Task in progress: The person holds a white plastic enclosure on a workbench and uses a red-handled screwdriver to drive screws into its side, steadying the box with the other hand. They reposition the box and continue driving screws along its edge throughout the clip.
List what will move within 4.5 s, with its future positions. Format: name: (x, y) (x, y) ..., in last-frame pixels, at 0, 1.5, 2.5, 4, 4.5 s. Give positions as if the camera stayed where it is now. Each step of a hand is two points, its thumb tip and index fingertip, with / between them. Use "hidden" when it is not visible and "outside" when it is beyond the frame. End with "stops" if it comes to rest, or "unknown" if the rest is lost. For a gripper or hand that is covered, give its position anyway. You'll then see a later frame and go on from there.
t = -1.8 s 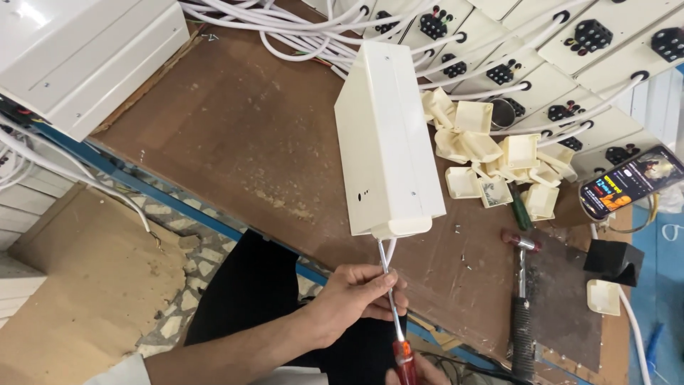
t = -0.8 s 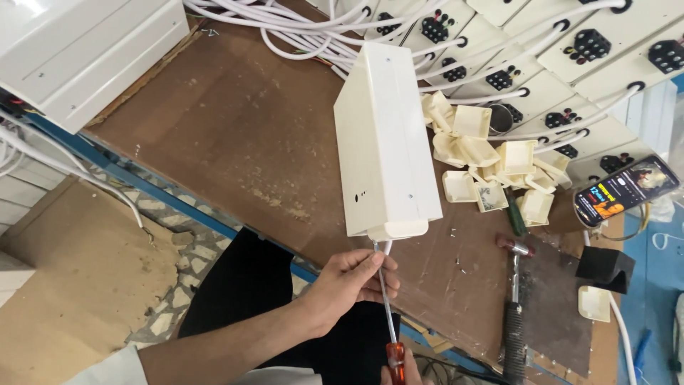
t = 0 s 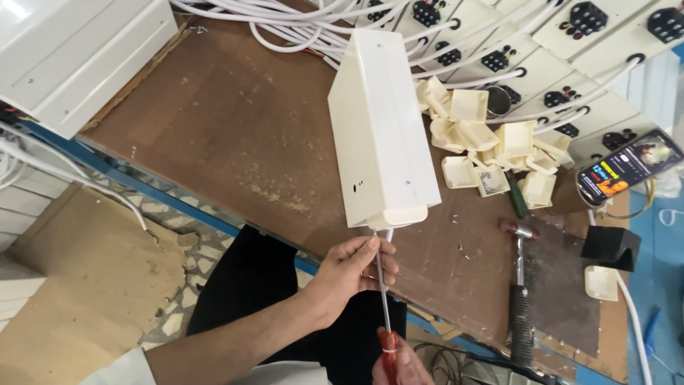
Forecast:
left hand: (374, 240)/(391, 255) (370, 247)/(388, 265) (372, 243)/(389, 261) (367, 252)/(380, 240) (370, 252)/(383, 245)
right hand: (401, 351)/(391, 336) (396, 353)/(396, 338) (401, 339)/(396, 328) (390, 341)/(384, 342) (390, 359)/(411, 337)

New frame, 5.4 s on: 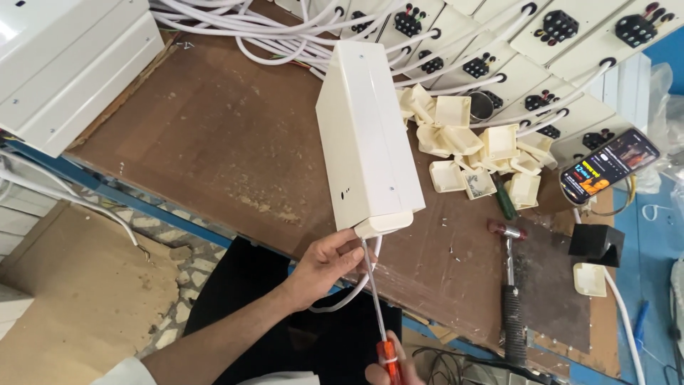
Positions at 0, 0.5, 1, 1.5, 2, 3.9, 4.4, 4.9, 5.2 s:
red-handled screwdriver: (384, 337) (387, 338) (379, 341) (386, 340) (388, 342) hidden hidden (412, 348) (427, 341)
left hand: (362, 252)/(376, 245) (361, 252)/(375, 241) (361, 250)/(375, 236) (362, 252)/(377, 240) (363, 254)/(379, 236) (359, 254)/(373, 239) (358, 246)/(371, 250) (329, 240)/(333, 242) (225, 226)/(218, 225)
right hand: (414, 363)/(388, 335) (420, 358)/(390, 342) (397, 362)/(372, 356) (411, 360)/(389, 350) (406, 356)/(385, 353) unknown

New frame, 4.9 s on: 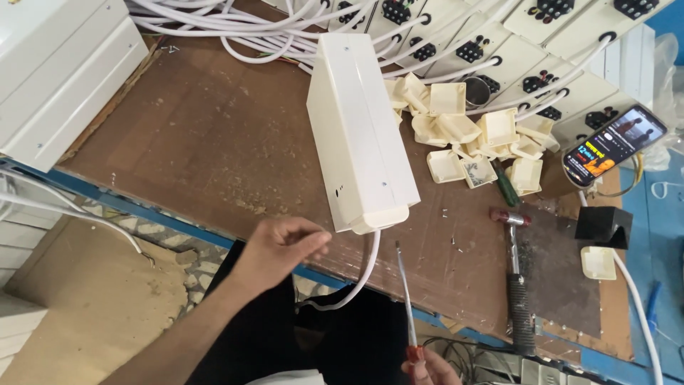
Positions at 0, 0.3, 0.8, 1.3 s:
red-handled screwdriver: (414, 342) (428, 335) (448, 332) (444, 333)
left hand: (322, 241)/(328, 241) (218, 231)/(211, 230) (193, 256)/(194, 255) (258, 284)/(250, 284)
right hand: (420, 362)/(421, 353) (429, 357)/(431, 345) (453, 350)/(435, 345) (451, 351)/(439, 342)

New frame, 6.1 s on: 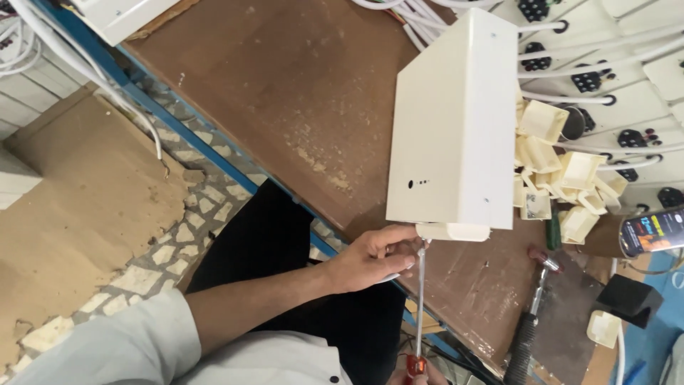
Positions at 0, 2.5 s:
left hand: (411, 262)/(431, 239) (428, 272)/(433, 282)

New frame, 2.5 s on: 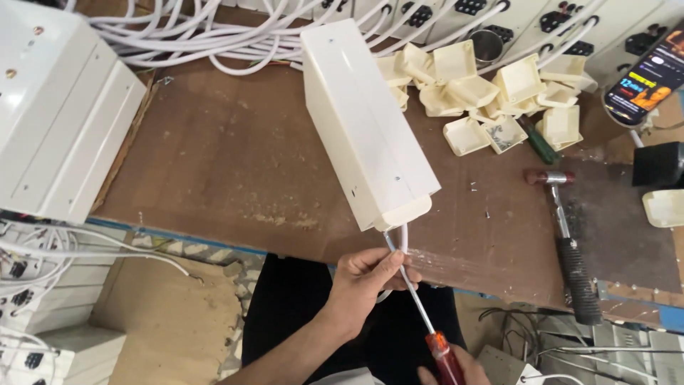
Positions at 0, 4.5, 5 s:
left hand: (398, 258)/(412, 262) (391, 262)/(402, 273) (395, 261)/(406, 271)

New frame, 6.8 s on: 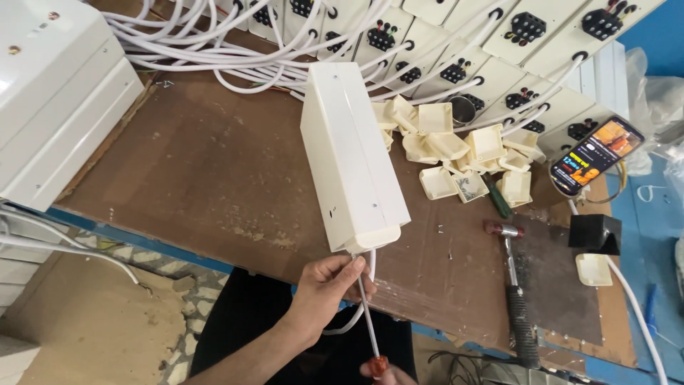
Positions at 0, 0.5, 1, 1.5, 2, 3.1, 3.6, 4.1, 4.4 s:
red-handled screwdriver: (376, 352) (376, 347) (383, 342) stops
left hand: (358, 262)/(367, 275) (355, 256)/(363, 269) (355, 263)/(367, 273) (359, 269)/(374, 279) (359, 264)/(373, 274) (357, 257)/(376, 268) (355, 255)/(374, 263) stops
right hand: (387, 364)/(370, 367) (387, 356)/(373, 352) (387, 360)/(389, 341) (421, 350)/(394, 352) (400, 371)/(392, 339) (415, 363)/(385, 341) (396, 363)/(391, 337) (397, 361)/(392, 340) (389, 355)/(394, 346)

